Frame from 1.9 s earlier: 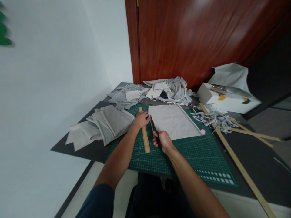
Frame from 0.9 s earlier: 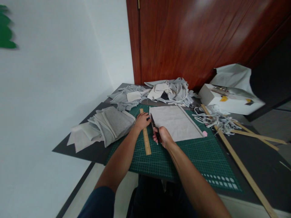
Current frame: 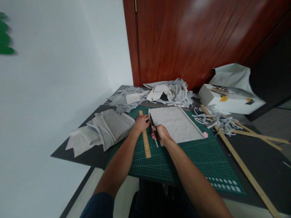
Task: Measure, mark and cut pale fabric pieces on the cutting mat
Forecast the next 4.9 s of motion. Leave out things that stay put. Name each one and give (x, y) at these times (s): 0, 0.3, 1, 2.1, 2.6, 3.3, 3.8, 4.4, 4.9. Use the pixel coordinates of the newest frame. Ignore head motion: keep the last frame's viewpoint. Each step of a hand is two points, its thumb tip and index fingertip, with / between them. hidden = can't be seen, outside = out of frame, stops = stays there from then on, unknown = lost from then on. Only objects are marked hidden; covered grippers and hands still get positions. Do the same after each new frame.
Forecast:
black scissors: (154, 126) (154, 125) (153, 123) (152, 121) (165, 124) (169, 126) (170, 131) stops
thin pale fabric strip: (154, 136) (154, 135) (153, 134) (153, 133) (152, 127) (155, 134) (181, 131) (196, 123) hidden
left hand: (149, 121)/(150, 119) (149, 121)/(151, 119) (148, 121)/(151, 119) (149, 121)/(151, 121) (151, 121)/(149, 123) (161, 124)/(162, 126) (189, 126)/(188, 128) (199, 117)/(195, 121) (180, 120)/(183, 118)
right hand: (153, 128)/(152, 130) (152, 127)/(152, 129) (152, 124)/(151, 126) (152, 123)/(151, 125) (167, 136)/(168, 134) (171, 134)/(172, 129) (186, 129)/(185, 125) (193, 125)/(194, 130) (198, 122)/(196, 119)

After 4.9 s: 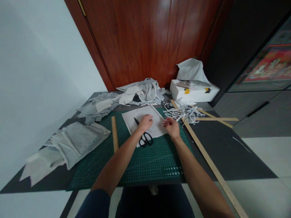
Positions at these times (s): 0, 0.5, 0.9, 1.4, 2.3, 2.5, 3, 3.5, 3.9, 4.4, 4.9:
black scissors: (143, 134) (145, 139) (147, 139) (147, 138) (154, 132) (155, 129) (157, 130) (159, 130) (161, 128) (157, 130) (155, 130)
pale square fabric piece: (145, 121) (145, 124) (142, 127) (142, 128) (143, 131) (148, 134) (139, 131) (143, 130) (153, 123) stops
left hand: (151, 121)/(154, 118) (146, 125)/(147, 121) (145, 129)/(145, 124) (136, 130)/(140, 125) (146, 137)/(143, 135) (153, 139)/(151, 137) (151, 133)/(144, 128) (155, 137)/(153, 128) (154, 122)/(153, 115) (142, 137)/(143, 131) (132, 139)/(132, 136)
right hand: (166, 120)/(165, 117) (148, 139)/(147, 134) (150, 144)/(148, 137) (153, 147)/(150, 139) (155, 145)/(153, 143) (152, 143)/(152, 141) (150, 136)/(154, 138) (152, 134)/(156, 136) (156, 133)/(158, 135) (155, 135)/(154, 139) (153, 136)/(154, 141)

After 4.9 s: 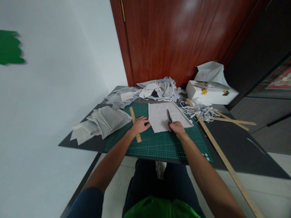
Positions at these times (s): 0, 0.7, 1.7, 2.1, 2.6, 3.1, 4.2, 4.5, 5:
black scissors: (170, 120) (160, 131) (160, 152) (160, 154) (158, 150) (158, 150) (157, 146) (156, 144) (156, 142)
left hand: (149, 124)/(150, 123) (151, 130)/(153, 125) (150, 130)/(152, 127) (150, 130)/(152, 127) (151, 130)/(152, 127) (151, 130)/(152, 127) (150, 130)/(151, 127) (151, 124)/(151, 127) (149, 123)/(151, 122)
right hand: (169, 124)/(169, 128) (160, 135)/(160, 136) (161, 155)/(161, 162) (162, 157)/(161, 166) (159, 153)/(158, 160) (158, 154)/(158, 160) (156, 149)/(157, 154) (156, 150)/(156, 154) (156, 147)/(155, 152)

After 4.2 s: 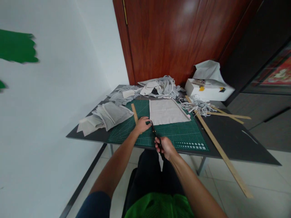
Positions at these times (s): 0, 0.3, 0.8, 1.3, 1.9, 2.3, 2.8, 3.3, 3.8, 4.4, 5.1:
black scissors: (156, 136) (155, 134) (155, 133) (154, 130) (154, 128) (153, 128) (153, 127) (152, 125) (152, 124) stops
left hand: (150, 124)/(151, 121) (151, 118)/(151, 121) (149, 117)/(151, 116) (149, 117)/(151, 117) (149, 117)/(151, 117) (149, 117)/(151, 117) (149, 117)/(151, 117) (148, 118)/(151, 117) (148, 118)/(151, 117) (148, 112)/(150, 111) (148, 112)/(149, 111)
right hand: (156, 139)/(156, 142) (155, 140)/(155, 143) (156, 137)/(155, 141) (155, 133)/(154, 138) (154, 133)/(154, 137) (153, 132)/(153, 136) (153, 130)/(153, 134) (152, 129)/(152, 133) (152, 128)/(152, 131) (151, 127)/(151, 131) (151, 124)/(151, 129)

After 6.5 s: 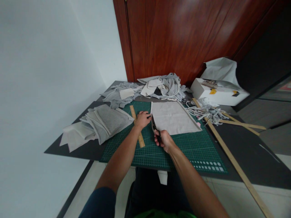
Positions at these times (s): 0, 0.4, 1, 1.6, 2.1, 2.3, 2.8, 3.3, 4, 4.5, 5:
black scissors: (156, 129) (155, 128) (155, 129) (155, 126) (154, 123) (154, 123) (153, 121) (153, 119) (152, 119) (152, 116) (152, 116)
right hand: (154, 131)/(155, 137) (154, 130)/(155, 134) (154, 131)/(155, 134) (155, 128)/(155, 132) (154, 125)/(154, 130) (153, 125)/(153, 129) (153, 123)/(153, 126) (152, 121)/(153, 123) (152, 121)/(152, 123) (151, 118)/(152, 120) (151, 116)/(151, 118)

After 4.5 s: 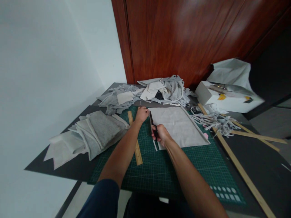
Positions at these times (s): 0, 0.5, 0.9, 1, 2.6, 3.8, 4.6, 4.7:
black scissors: (153, 125) (153, 124) (152, 122) (152, 121) (166, 134) (167, 143) (167, 135) (167, 134)
thin pale fabric strip: (152, 132) (152, 131) (152, 133) (152, 133) (154, 137) (206, 122) hidden hidden
left hand: (148, 111)/(150, 113) (148, 111)/(150, 113) (148, 111)/(149, 113) (148, 111)/(149, 113) (164, 126)/(161, 122) (188, 122)/(184, 121) (166, 125)/(165, 120) (167, 126)/(164, 120)
right hand: (152, 127)/(152, 131) (152, 125)/(152, 128) (151, 123)/(151, 126) (151, 123)/(151, 125) (169, 153)/(169, 145) (200, 127)/(197, 127) (166, 144)/(170, 137) (167, 143)/(172, 138)

